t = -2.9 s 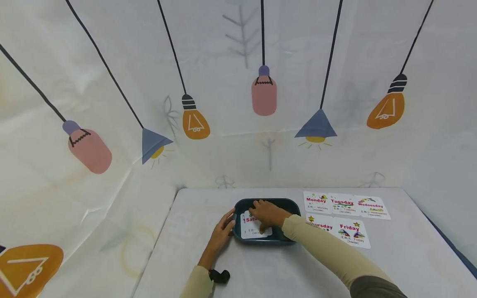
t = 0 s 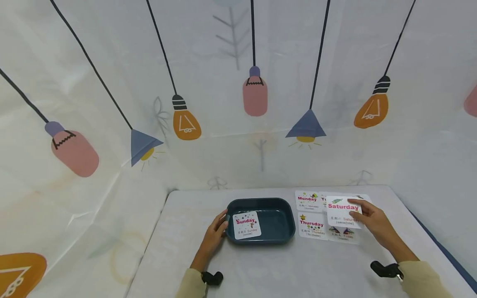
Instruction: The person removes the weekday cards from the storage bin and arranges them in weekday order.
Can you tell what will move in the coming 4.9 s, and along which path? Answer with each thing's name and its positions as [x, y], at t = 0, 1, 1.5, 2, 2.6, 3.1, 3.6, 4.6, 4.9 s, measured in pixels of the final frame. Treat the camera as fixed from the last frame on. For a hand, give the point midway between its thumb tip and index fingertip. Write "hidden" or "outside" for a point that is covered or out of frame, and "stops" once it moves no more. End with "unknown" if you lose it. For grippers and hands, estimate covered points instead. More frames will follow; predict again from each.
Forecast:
Saturday card: [344, 212] [373, 227] [374, 230] stops
right hand: [354, 209] [385, 223] [384, 227] [378, 229] [377, 235] [377, 236] unknown

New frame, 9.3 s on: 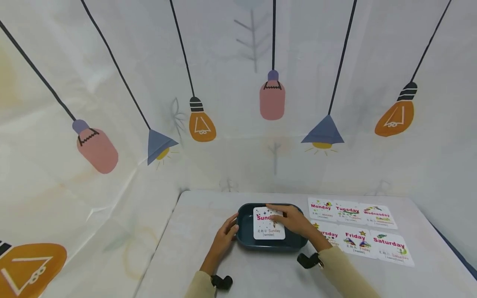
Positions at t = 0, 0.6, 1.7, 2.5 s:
Sunday card: [269, 223] [307, 238] [336, 276] [333, 275]
right hand: [271, 215] [314, 234] [341, 269] [335, 273]

